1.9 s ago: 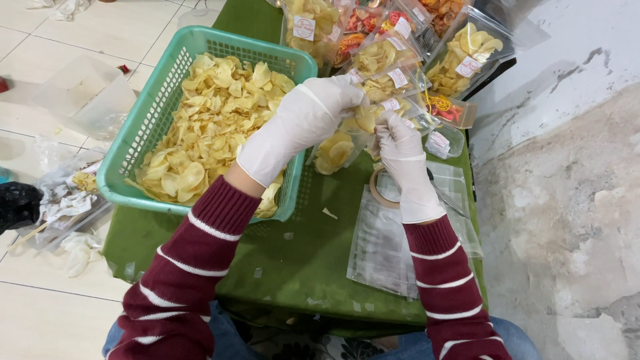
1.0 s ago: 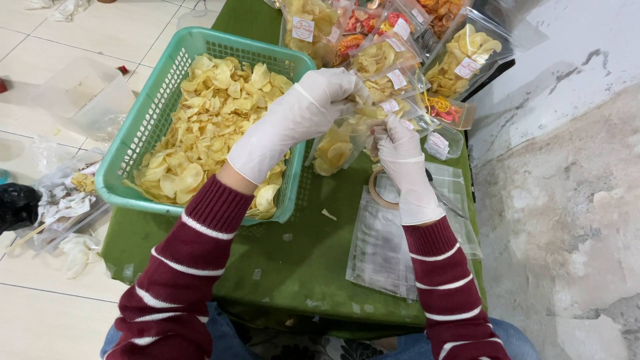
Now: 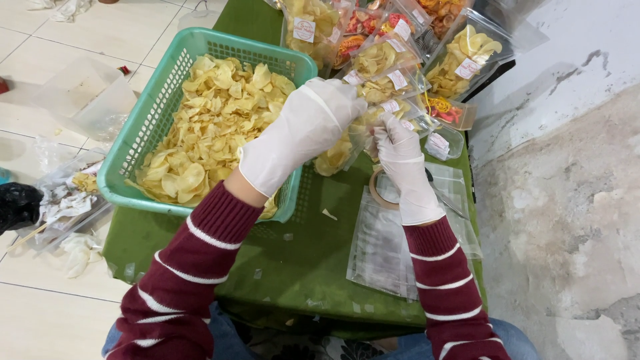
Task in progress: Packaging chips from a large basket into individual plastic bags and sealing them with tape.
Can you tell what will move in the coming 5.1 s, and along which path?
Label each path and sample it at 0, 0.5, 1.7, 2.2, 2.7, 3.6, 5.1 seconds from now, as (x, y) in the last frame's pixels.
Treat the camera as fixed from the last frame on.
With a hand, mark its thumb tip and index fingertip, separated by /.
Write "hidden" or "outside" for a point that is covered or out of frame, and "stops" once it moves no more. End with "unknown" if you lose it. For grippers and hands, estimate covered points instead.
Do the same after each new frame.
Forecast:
small clear bag of chips: (346, 140) (345, 140) (346, 145) (347, 136) (356, 120) (358, 132) (348, 139)
left hand: (345, 107)/(350, 116) (339, 102)/(354, 101) (353, 98)/(345, 86) (327, 112)/(343, 100) (340, 85)/(345, 73) (348, 106)/(345, 103) (351, 136)/(344, 108)
right hand: (370, 128)/(365, 137) (372, 126)/(365, 134) (388, 133)/(385, 131) (382, 119)/(379, 113) (362, 139)/(367, 127) (376, 122)/(386, 123) (372, 126)/(377, 116)

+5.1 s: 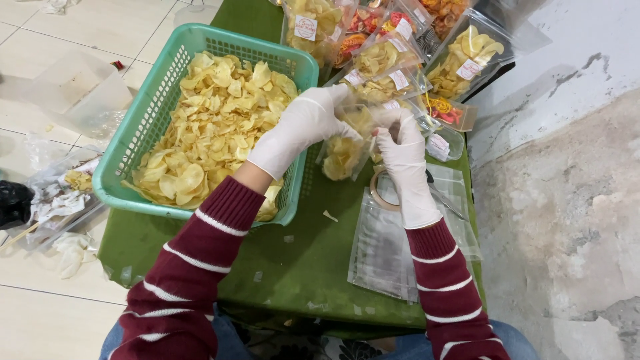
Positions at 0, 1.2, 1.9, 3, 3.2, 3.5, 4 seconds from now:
small clear bag of chips: (350, 140) (373, 124) (351, 141) (353, 146) stops
left hand: (354, 137)/(346, 108) (368, 112)/(364, 82) (350, 129)/(347, 107) (357, 137)/(355, 129) (355, 134)/(353, 126) (354, 153)/(369, 103) (357, 138)/(366, 121)
right hand: (375, 126)/(379, 117) (413, 117)/(408, 119) (378, 127)/(377, 124) (365, 142)/(375, 121) (366, 139)/(375, 122) (369, 143)/(369, 131) (369, 136)/(376, 121)

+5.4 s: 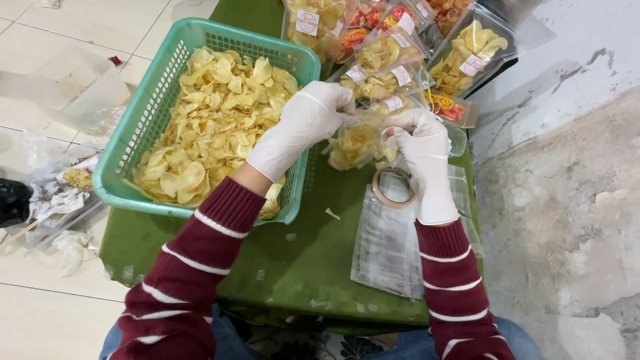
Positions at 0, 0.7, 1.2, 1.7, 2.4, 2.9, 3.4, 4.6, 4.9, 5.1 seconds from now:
small clear bag of chips: (360, 138) (378, 124) (372, 128) (364, 144) (372, 141) (378, 137) (373, 141) (354, 161) (353, 158) (355, 150)
left hand: (352, 122)/(355, 117) (365, 79)/(363, 79) (362, 78)/(356, 86) (362, 134)/(373, 105) (371, 92)/(371, 71) (365, 88)/(365, 78) (367, 95)/(366, 86) (370, 136)/(373, 129) (370, 133)/(374, 128) (365, 129)/(369, 121)
right hand: (386, 130)/(388, 122) (429, 114)/(419, 114) (416, 111)/(408, 118) (392, 119)/(390, 119) (410, 118)/(403, 115) (417, 118)/(407, 118) (407, 119)/(404, 110) (379, 134)/(378, 137) (381, 131)/(381, 135) (388, 132)/(388, 132)

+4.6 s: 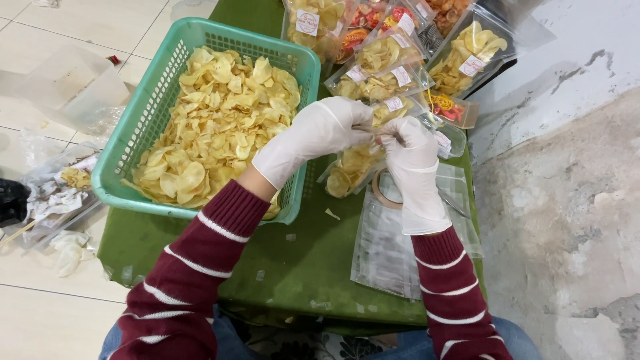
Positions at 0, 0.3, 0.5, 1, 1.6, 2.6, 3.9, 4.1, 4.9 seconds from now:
small clear bag of chips: (355, 162) (355, 159) (357, 151) (355, 150) (348, 162) (370, 123) (343, 156) (335, 181) (347, 172)
left hand: (371, 137)/(373, 130) (371, 134)/(375, 129) (366, 130)/(370, 122) (364, 127)/(359, 122) (377, 137)/(379, 133) (393, 136)/(380, 119) (365, 130)/(316, 68) (365, 134)/(328, 74) (359, 178)/(376, 160)
right hand: (379, 135)/(379, 138) (381, 132)/(382, 136) (389, 133)/(388, 133) (385, 132)/(385, 131) (384, 132)/(383, 135) (393, 129)/(395, 114) (369, 150)/(376, 147) (366, 176)/(372, 169) (398, 204)/(396, 196)

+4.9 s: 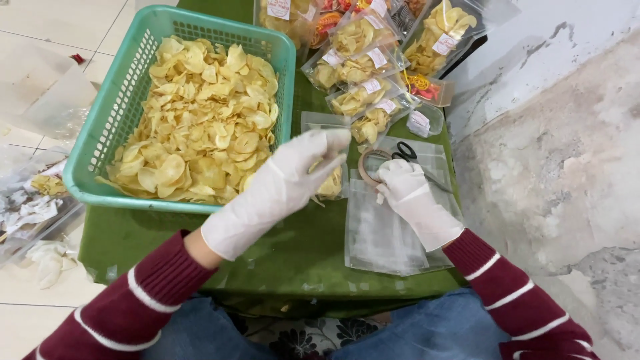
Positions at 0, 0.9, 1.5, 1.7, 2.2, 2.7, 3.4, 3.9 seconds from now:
roll of tape: (377, 169) (380, 192) (372, 199) (376, 196) (370, 186) (355, 193) (353, 177) (332, 132)
left hand: (338, 156)/(354, 138) (358, 196)/(368, 151) (350, 194)/(356, 166) (354, 196)/(364, 172) (364, 213)/(342, 208) (368, 232)/(346, 231) (366, 206)/(352, 205) (339, 156)/(335, 158)
right hand: (381, 185)/(379, 177) (396, 210)/(392, 212) (409, 215)/(394, 213) (406, 220)/(400, 211) (406, 216)/(414, 161) (366, 224)/(354, 210) (363, 186)/(359, 184) (341, 143)/(335, 136)

